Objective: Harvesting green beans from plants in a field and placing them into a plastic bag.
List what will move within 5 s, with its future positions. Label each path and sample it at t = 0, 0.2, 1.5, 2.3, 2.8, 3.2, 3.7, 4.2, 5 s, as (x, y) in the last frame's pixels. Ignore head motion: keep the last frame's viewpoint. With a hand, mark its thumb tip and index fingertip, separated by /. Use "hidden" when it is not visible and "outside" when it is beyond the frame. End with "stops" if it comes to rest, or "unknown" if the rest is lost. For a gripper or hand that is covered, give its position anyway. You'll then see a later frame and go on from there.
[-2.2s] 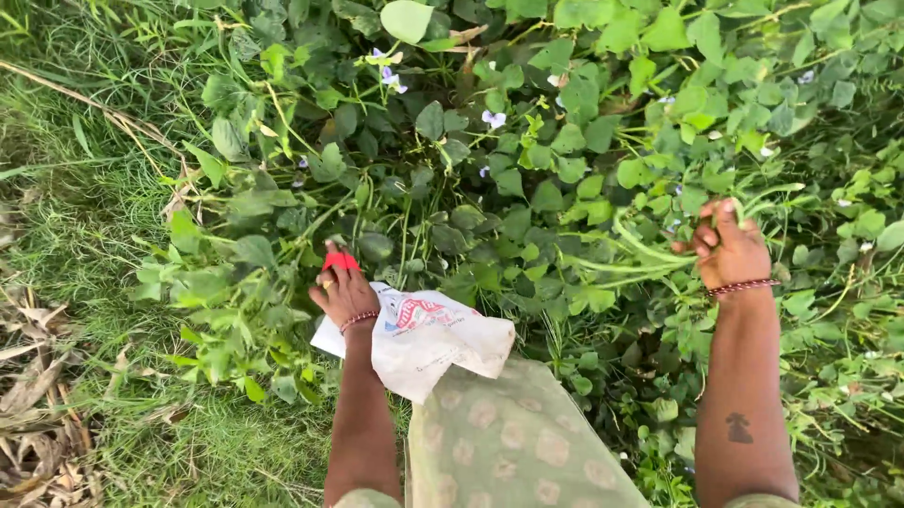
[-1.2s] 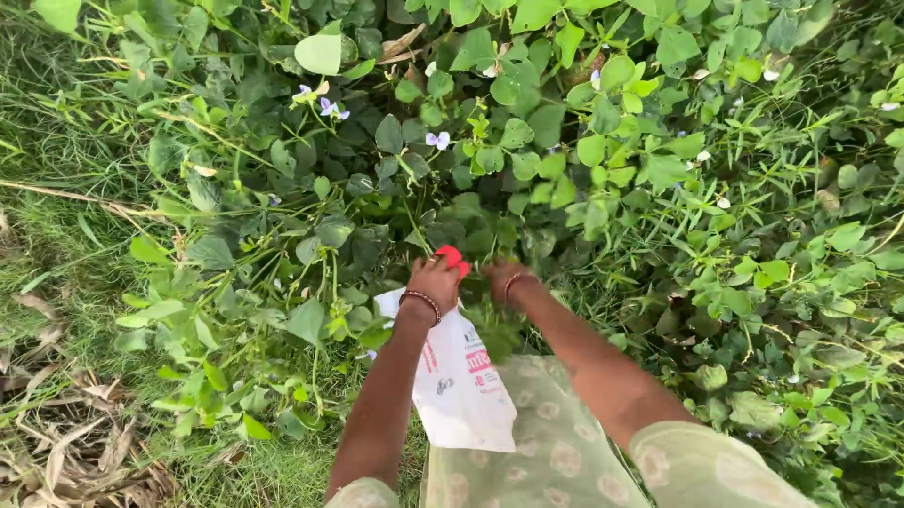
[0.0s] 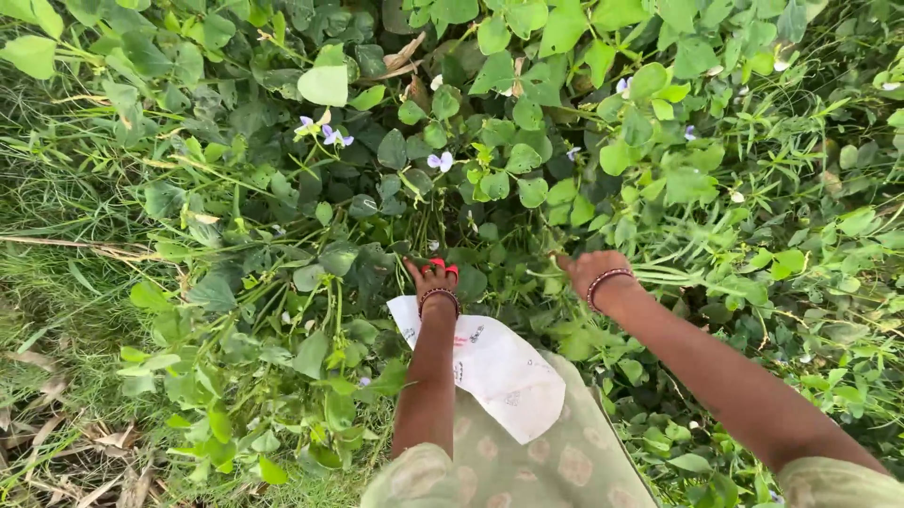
white printed bag with red handles: (492, 367) (489, 365) (507, 303) (528, 288) (499, 296) (502, 295) (501, 318) (475, 331) (515, 255)
bunch of long green beans: (629, 274) (629, 253) (546, 187) (566, 205) (558, 196) (571, 196) (587, 196) (671, 219) (723, 298)
left hand: (439, 301)/(449, 267) (440, 303)/(449, 269) (491, 222)/(458, 195) (522, 190)/(529, 166) (538, 201)/(539, 193) (546, 212)/(545, 209) (587, 279)/(571, 255) (529, 297)/(529, 278) (462, 160)/(449, 153)
right hand: (586, 273)/(560, 255) (566, 240)/(573, 242) (537, 166)/(534, 167) (546, 196)/(547, 185) (530, 161)/(530, 174) (554, 158)/(563, 161) (560, 155)/(557, 148) (668, 170)/(663, 181) (765, 259)/(752, 270)

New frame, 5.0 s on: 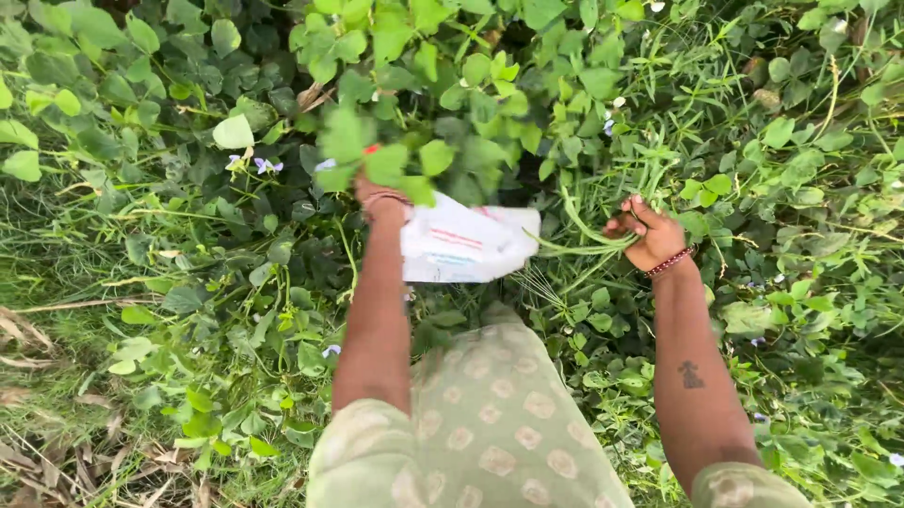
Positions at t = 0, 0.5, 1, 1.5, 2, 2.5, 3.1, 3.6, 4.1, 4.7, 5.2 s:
white printed bag with red handles: (459, 240) (404, 267) (426, 280) (341, 254) (343, 279) (357, 294) (387, 225) (411, 214) (410, 226) (420, 224) (423, 227)
bunch of long green beans: (610, 237) (597, 266) (579, 241) (577, 134) (518, 119) (491, 126) (449, 136) (455, 156) (439, 115) (487, 70) (508, 55)
left hand: (388, 167)/(377, 163) (297, 264)/(304, 265) (325, 259)/(327, 260) (209, 256)/(206, 256) (206, 274)/(205, 277) (204, 300)/(206, 299) (246, 198)/(248, 189) (371, 171)/(367, 142) (369, 178)/(366, 163) (374, 175)/(373, 167) (373, 186)/(370, 168)
right hand: (637, 194)/(628, 206) (610, 223)/(598, 218) (588, 195)/(574, 196) (559, 121)/(558, 115) (515, 130)/(516, 119) (495, 158)/(493, 155) (435, 136)/(438, 122) (437, 161)/(428, 146) (413, 111)/(443, 103) (474, 66)/(484, 80) (480, 70)/(495, 62)

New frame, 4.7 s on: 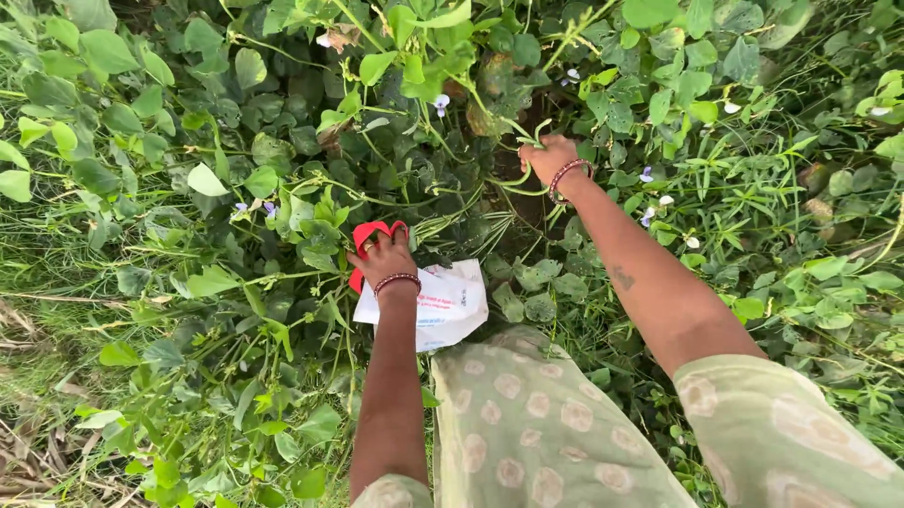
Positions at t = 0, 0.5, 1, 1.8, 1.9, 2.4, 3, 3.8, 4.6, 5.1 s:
white printed bag with red handles: (435, 303) (438, 308) (427, 290) (398, 291) (396, 293) (399, 250) (431, 275) (406, 251) (461, 273) (490, 296)
bunch of long green beans: (534, 158) (560, 164) (622, 154) (501, 113) (481, 105) (414, 167) (486, 73) hidden (600, 113) (478, 92)
left hand: (397, 247)/(397, 234) (394, 260)/(393, 237) (376, 243)/(373, 238) (339, 234)/(341, 230) (339, 236)/(342, 226) (369, 206)/(354, 180) (344, 219)/(338, 190) (418, 146)/(420, 110) (391, 208)/(370, 187) (417, 231)/(408, 242)
right hand: (521, 152)/(528, 166) (528, 176)/(545, 165) (611, 144)/(612, 155) (481, 91)/(488, 89) (459, 81)/(468, 78) (407, 178)/(398, 152) (468, 47)/(474, 45) (409, 169)/(396, 158) (609, 67)/(603, 51) (456, 92)/(465, 86)

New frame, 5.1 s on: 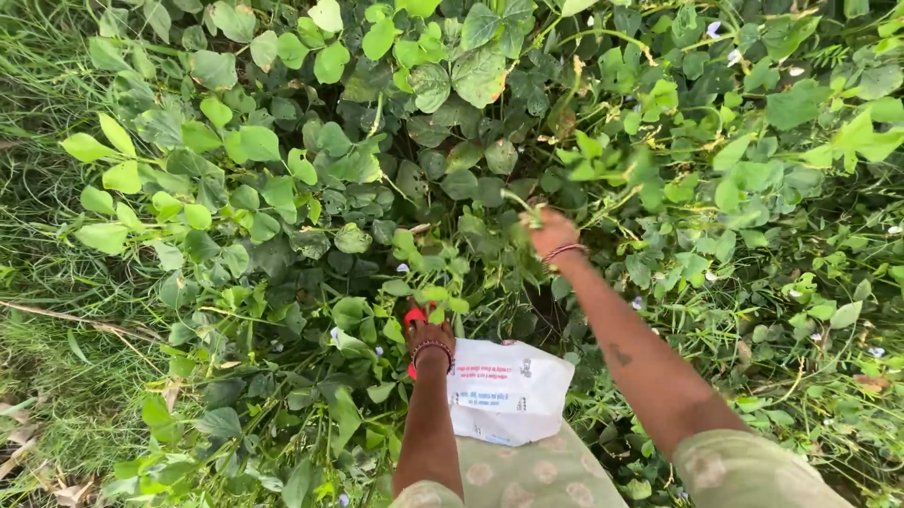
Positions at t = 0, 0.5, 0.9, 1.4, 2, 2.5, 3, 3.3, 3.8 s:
white printed bag with red handles: (503, 391) (499, 397) (513, 375) (500, 370) (517, 387) (523, 385) (527, 381) (531, 384) (525, 378)
bunch of long green beans: (537, 226) (473, 285) (482, 272) (494, 255) (558, 230) (525, 227) (545, 221) (534, 220) (524, 206)
left hand: (447, 318)/(432, 323) (454, 332)/(447, 313) (531, 274)/(540, 246) (439, 295)/(419, 290) (435, 315)/(426, 308) (456, 319)/(425, 304) (456, 319)/(432, 305) (447, 324)/(429, 307) (446, 328)/(425, 310)
right hand: (520, 222)/(525, 215) (465, 306)/(453, 280) (468, 303)/(450, 290) (498, 265)/(484, 254) (584, 174)/(576, 173) (549, 174)/(544, 175) (580, 182)/(577, 180) (564, 168)/(561, 170) (547, 158)/(546, 160)

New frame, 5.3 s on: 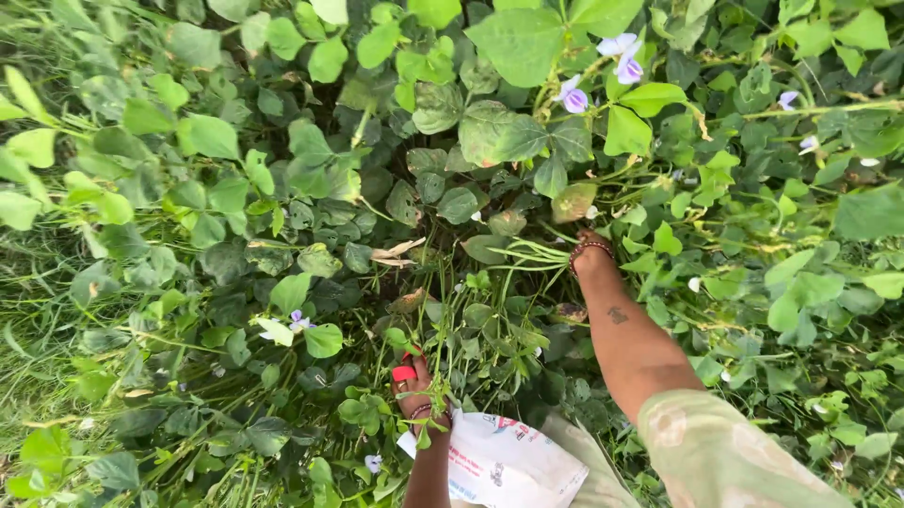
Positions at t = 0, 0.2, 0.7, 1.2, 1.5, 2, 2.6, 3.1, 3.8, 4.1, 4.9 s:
white printed bag with red handles: (506, 460) (507, 461) (509, 445) (536, 442) (528, 440) (511, 404) (520, 400) (507, 420) (436, 332) (338, 326) (410, 432)
bunch of long green beans: (548, 255) (548, 259) (542, 301) (519, 324) (521, 340) (577, 346) (569, 306) (449, 206) (466, 253) (485, 273) (446, 247)
left hand: (435, 377)/(410, 350) (431, 372)/(414, 351) (483, 318)/(476, 305) (499, 300)/(506, 289) (505, 307)/(514, 306) (451, 309)/(446, 299) (421, 371)/(419, 364) (413, 391)/(406, 369) (355, 199)/(342, 188) (223, 278)/(195, 251) (342, 424)/(322, 414)
right hand: (583, 225)/(586, 231) (588, 224)/(586, 232) (548, 288)/(547, 295) (512, 328)/(515, 314) (519, 355)/(514, 333) (592, 330)/(581, 327) (549, 294)/(555, 260) (424, 194)/(448, 191) (464, 268)/(474, 255) (483, 281)/(490, 265) (435, 253)/(455, 240)

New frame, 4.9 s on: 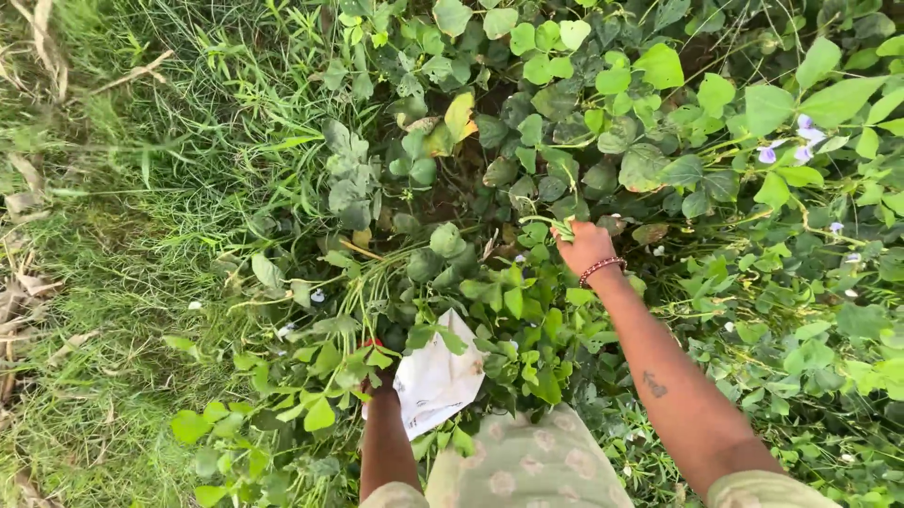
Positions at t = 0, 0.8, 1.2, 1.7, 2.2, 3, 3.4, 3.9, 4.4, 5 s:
white printed bag with red handles: (434, 378) (419, 358) (428, 323) (456, 250) (405, 267) (413, 295) (432, 289) (441, 249) (409, 307) (456, 258)
bunch of long green beans: (562, 231) (879, 187) (638, 199) (543, 316) (613, 367) (701, 110) (562, 235) (577, 261) (649, 249) (843, 267)
left hand: (378, 353)/(360, 338) (370, 368)/(361, 339) (374, 268)/(365, 252) (570, 229)/(575, 217) (512, 275)/(512, 261) (507, 311)/(507, 297) (534, 298)/(536, 266) (545, 207)/(540, 175) (508, 267)/(488, 249) (543, 222)/(538, 205)
right hand: (554, 232)/(568, 229) outside (631, 191)/(653, 176) (510, 320)/(509, 303) (572, 346)/(569, 334) (680, 90)/(680, 77) (538, 240)/(525, 219) (551, 273)/(542, 256) (638, 249)/(634, 237) (821, 268)/(839, 269)

